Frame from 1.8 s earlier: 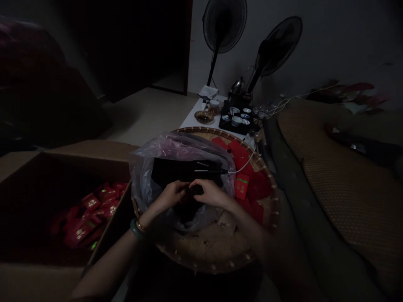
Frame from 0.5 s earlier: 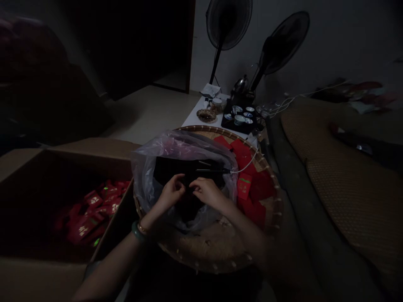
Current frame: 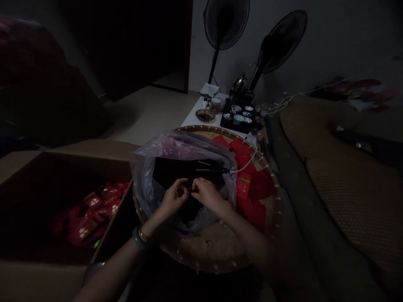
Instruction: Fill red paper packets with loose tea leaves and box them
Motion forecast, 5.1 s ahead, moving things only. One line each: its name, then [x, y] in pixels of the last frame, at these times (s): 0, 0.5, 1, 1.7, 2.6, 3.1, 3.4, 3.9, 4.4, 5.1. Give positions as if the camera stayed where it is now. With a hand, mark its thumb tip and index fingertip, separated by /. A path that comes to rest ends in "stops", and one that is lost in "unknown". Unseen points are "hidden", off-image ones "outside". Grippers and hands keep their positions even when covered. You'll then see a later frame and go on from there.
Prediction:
left hand: [188, 193]/[188, 181] [183, 189]/[184, 181] [186, 201]/[185, 181] [185, 201]/[188, 195] [190, 186]/[190, 190] [188, 183]/[190, 185] [190, 186]/[192, 186] [192, 187]/[193, 188] [191, 184]/[192, 185] [201, 194]/[197, 190]
right hand: [193, 195]/[192, 190] [187, 199]/[187, 200] [196, 196]/[190, 198] [187, 206]/[186, 204] [193, 185]/[193, 187] [197, 189]/[195, 187] [195, 193]/[195, 191] [199, 196]/[198, 194] [197, 190]/[198, 187] [201, 173]/[200, 170]

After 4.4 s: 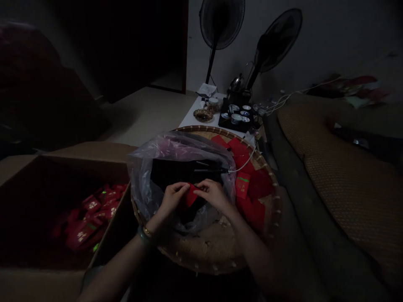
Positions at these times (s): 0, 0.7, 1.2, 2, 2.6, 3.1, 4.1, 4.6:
red paper packet: [191, 195] [190, 193] [188, 187] [203, 185] [197, 182] [199, 184] stops
left hand: [189, 185]/[190, 186] [199, 195]/[196, 190] [196, 188]/[193, 184] [202, 179]/[205, 179] [191, 175]/[202, 182] [193, 174]/[204, 182] stops
right hand: [196, 191]/[197, 188] [200, 173]/[198, 171] [207, 172]/[205, 163] [206, 173]/[204, 168] [207, 171]/[205, 165] [206, 173]/[204, 168] stops

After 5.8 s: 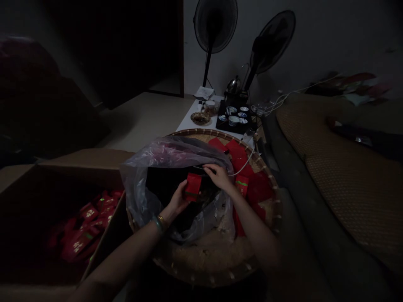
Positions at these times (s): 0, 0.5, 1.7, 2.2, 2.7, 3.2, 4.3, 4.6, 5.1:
red paper packet: [193, 187] [196, 190] [194, 194] [193, 195] [196, 209] [192, 215] [197, 189] stops
left hand: [187, 180]/[192, 180] [197, 190]/[198, 187] [197, 207]/[199, 205] [193, 213]/[200, 213] [196, 207]/[197, 207] [201, 208]/[197, 204] [202, 185]/[201, 184] [203, 186]/[202, 185] [197, 188]/[197, 188]
right hand: [205, 169]/[201, 167] [201, 188]/[202, 187] [202, 208]/[200, 206] [203, 210]/[201, 213] [208, 207]/[204, 203] [198, 199]/[201, 201] [201, 176]/[200, 171] [202, 175]/[201, 172] [204, 169]/[203, 162]

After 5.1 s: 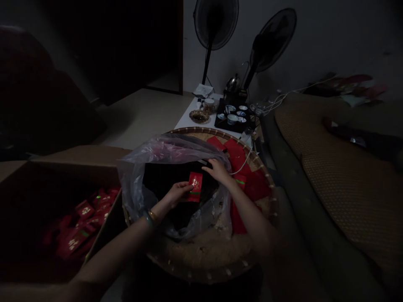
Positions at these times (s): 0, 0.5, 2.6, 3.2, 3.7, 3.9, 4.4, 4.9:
red paper packet: [195, 187] [190, 198] hidden hidden hidden hidden hidden hidden
red paper packet: hidden hidden hidden [190, 195] [186, 213] [190, 217] [189, 204] [188, 203]
right hand: [203, 168]/[202, 160] [192, 185]/[193, 186] [198, 169]/[197, 162] [200, 192]/[199, 184] [192, 202]/[184, 188] [192, 204]/[183, 195] [195, 201]/[192, 205] [193, 206]/[191, 199]

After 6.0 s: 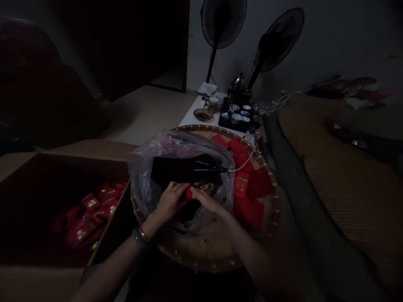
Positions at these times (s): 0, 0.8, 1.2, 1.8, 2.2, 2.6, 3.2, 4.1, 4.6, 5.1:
red paper packet: [188, 194] [169, 190] [170, 189] [169, 191] [166, 191] [167, 193] [182, 195] [185, 195] stops
left hand: [185, 198]/[191, 185] [171, 190]/[172, 177] [173, 192]/[173, 179] [167, 185]/[170, 180] [160, 188]/[164, 182] [162, 188]/[167, 188] [178, 191]/[185, 187] [181, 190]/[184, 183] stops
right hand: [193, 186]/[184, 190] [181, 202]/[172, 184] [183, 194]/[178, 187] [194, 182]/[191, 180] [197, 180]/[193, 180] [196, 182]/[192, 181] [197, 183]/[190, 178] [192, 196]/[186, 186] stops

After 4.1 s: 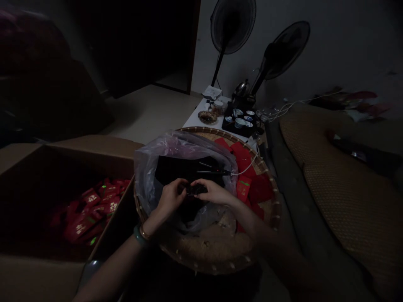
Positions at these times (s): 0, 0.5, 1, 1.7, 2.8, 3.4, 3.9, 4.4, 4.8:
left hand: [185, 190]/[188, 183] [184, 190]/[188, 183] [184, 191]/[187, 184] [182, 191]/[185, 184] [183, 194]/[185, 185] [183, 192]/[185, 185] [188, 193]/[191, 190] [193, 196]/[192, 190] [193, 187]/[190, 184]
right hand: [196, 197]/[190, 186] [197, 199]/[190, 187] [195, 197]/[190, 187] [192, 202]/[187, 195] [194, 186]/[191, 186] [197, 199]/[195, 199] [191, 208]/[186, 195] [195, 191]/[195, 186] [196, 189]/[197, 188]

